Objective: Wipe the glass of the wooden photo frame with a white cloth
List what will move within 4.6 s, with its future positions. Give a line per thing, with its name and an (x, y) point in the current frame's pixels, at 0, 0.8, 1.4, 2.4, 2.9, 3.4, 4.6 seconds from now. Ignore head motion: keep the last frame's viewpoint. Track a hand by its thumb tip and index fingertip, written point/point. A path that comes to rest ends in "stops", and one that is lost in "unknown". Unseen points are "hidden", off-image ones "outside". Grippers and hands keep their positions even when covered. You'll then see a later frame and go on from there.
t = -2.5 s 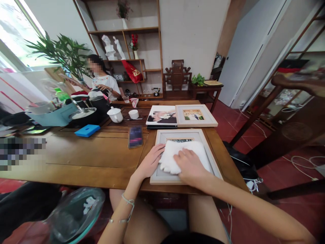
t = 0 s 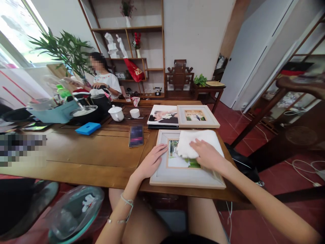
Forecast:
white cloth: (199, 146) (197, 140) (197, 143) (195, 139) (196, 180) (195, 134) (185, 155)
right hand: (201, 156)/(190, 146) (199, 151)/(190, 140) (199, 155)/(189, 141) (200, 152)/(191, 140) (204, 198)/(189, 178) (194, 144)/(188, 131) (182, 168)/(181, 159)

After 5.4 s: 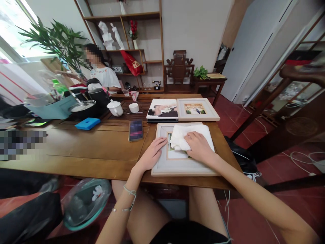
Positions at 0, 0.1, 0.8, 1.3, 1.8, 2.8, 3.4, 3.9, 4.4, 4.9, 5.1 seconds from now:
white cloth: (192, 138) (191, 137) (179, 169) (178, 167) (186, 120) (191, 164) (197, 130) (191, 150) (193, 144) (194, 139) (182, 155)
right hand: (189, 147)/(185, 140) (188, 148)/(184, 141) (176, 185)/(170, 167) (173, 183)/(169, 171) (186, 130)/(179, 124) (193, 176)/(184, 170) (196, 140)/(192, 132) (196, 163)/(184, 149) (193, 158)/(186, 147) (187, 150)/(185, 139) (177, 167)/(176, 156)

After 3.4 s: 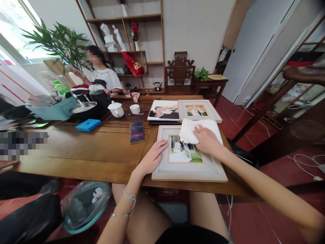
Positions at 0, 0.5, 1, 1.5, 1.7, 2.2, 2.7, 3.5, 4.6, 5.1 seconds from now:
white cloth: (200, 132) (194, 153) (196, 147) (197, 142) (185, 158) (204, 147) (172, 129) (206, 173) (198, 138) (199, 174)
right hand: (199, 143)/(195, 134) (199, 167)/(187, 152) (196, 161)/(188, 149) (190, 153)/(188, 141) (180, 171)/(178, 159) (203, 159)/(193, 146) (177, 138)/(167, 130) (212, 189)/(195, 179) (199, 149)/(189, 137) (204, 190)/(188, 173)

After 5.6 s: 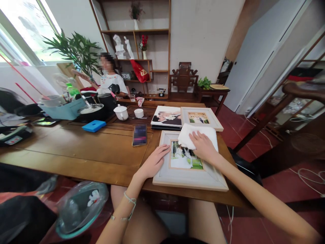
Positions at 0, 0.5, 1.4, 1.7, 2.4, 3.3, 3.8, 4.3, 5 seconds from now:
white cloth: (198, 138) (187, 178) (190, 151) (180, 177) (182, 134) (202, 174) (199, 134) (199, 182) (202, 158)
right hand: (197, 147)/(191, 134) (192, 198)/(176, 175) (186, 161)/(181, 153) (173, 195)/(166, 177) (183, 143)/(174, 134) (202, 188)/(190, 178) (197, 144)/(190, 133) (205, 200)/(184, 183) (205, 170)/(190, 159)

